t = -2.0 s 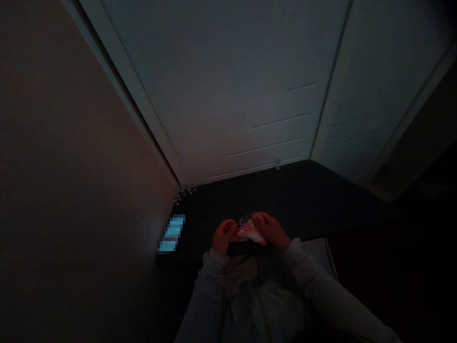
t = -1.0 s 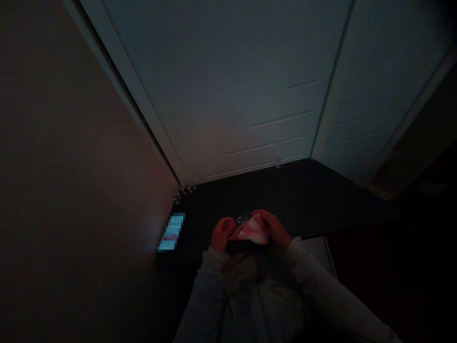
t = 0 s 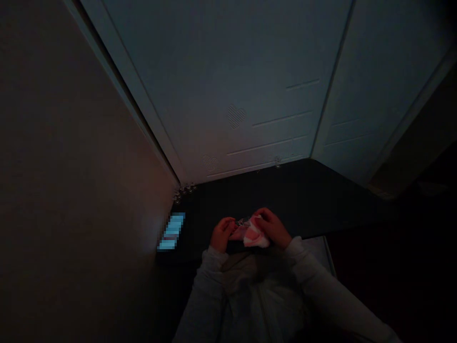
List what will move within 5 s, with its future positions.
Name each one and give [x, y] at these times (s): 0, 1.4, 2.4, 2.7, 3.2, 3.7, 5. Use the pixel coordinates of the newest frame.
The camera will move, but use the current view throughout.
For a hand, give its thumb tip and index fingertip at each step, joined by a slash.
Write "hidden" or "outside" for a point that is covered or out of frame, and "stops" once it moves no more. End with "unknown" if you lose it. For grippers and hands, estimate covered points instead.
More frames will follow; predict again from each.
right hand: [258, 218]/[256, 217] [252, 220]/[249, 223] [251, 223]/[248, 225] [249, 229]/[246, 226] [249, 228]/[247, 226] [249, 227]/[248, 226] [251, 224]/[249, 221]

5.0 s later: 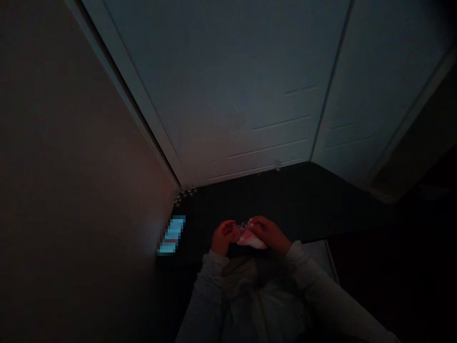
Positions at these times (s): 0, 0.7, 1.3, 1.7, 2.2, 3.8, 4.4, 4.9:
small clear stemmed shot glass: [241, 226] [241, 226] [241, 226] [242, 226] [242, 226] [240, 227] [232, 220] [232, 221]
pink and white striped cloth: [250, 238] [250, 239] [250, 239] [249, 238] [249, 237] [248, 238] [271, 213] [254, 218]
left hand: [238, 230]/[235, 223] [235, 227]/[234, 223] [236, 227]/[234, 224] [235, 226]/[234, 224] [237, 226]/[236, 224] [235, 227]/[232, 228] [227, 225]/[224, 225] [227, 226]/[224, 226]
right hand: [252, 227]/[249, 225] [251, 229]/[247, 226] [251, 228]/[247, 226] [250, 231]/[246, 226] [251, 229]/[247, 229] [250, 229]/[246, 229] [286, 205]/[271, 209] [261, 222]/[266, 204]

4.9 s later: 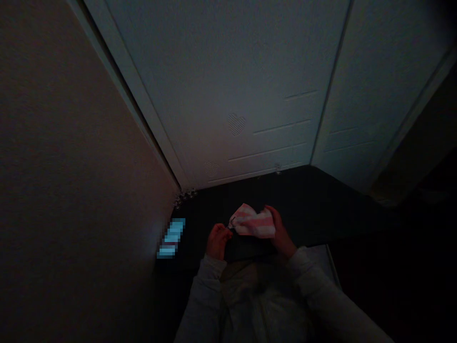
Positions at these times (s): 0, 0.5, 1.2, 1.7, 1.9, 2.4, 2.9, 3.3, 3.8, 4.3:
small clear stemmed shot glass: [232, 224] [232, 224] [231, 226] [232, 225] [232, 224] [235, 230] [237, 233] [238, 235] [237, 233] [239, 236]
pink and white striped cloth: [254, 222] [255, 223] [257, 220] [284, 203] [275, 197] [254, 235] stops
left hand: [227, 230]/[224, 229] [227, 230]/[225, 229] [226, 230]/[223, 230] [226, 230]/[223, 230] [225, 230]/[223, 229] [229, 234]/[228, 232] [232, 235]/[231, 234] [233, 235]/[233, 234] [230, 233]/[230, 232] [235, 237]/[236, 237]
right hand: [261, 226]/[267, 208] [268, 224]/[274, 209] [267, 219]/[261, 211] [297, 189]/[290, 181] [268, 200]/[265, 195] [244, 229]/[238, 219] [246, 233]/[241, 225] [248, 232]/[241, 227] [250, 228]/[248, 228] [244, 238]/[239, 238]

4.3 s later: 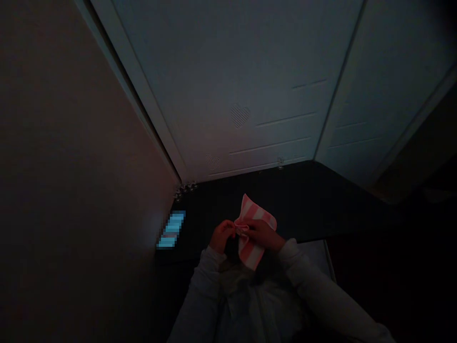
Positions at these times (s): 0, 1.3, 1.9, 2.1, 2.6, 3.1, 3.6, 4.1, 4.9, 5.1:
left hand: [234, 230]/[235, 229] [236, 227]/[235, 226] [236, 228]/[235, 226] [234, 227]/[234, 221] [232, 224]/[234, 220] [234, 224]/[234, 231] [231, 222]/[233, 232] [230, 222]/[234, 225] [229, 221]/[233, 219] [226, 218]/[232, 219]
right hand: [242, 230]/[238, 230] [244, 231]/[247, 234] [245, 231]/[243, 231] [246, 228]/[245, 228] [247, 228]/[246, 228] [248, 229]/[246, 225] [247, 230]/[245, 227] stops

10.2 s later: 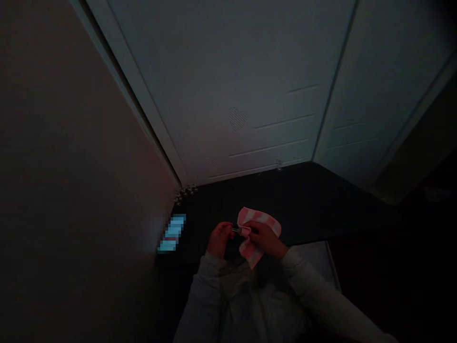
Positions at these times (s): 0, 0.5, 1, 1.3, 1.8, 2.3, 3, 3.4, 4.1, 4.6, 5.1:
right hand: [247, 232]/[241, 229] [246, 232]/[242, 230] [246, 232]/[242, 230] [246, 232]/[242, 230] [246, 232]/[242, 229] [246, 232]/[242, 231] [247, 235]/[249, 240] [246, 233]/[242, 231] [246, 231]/[243, 235] [247, 231]/[242, 229] [247, 230]/[242, 231]

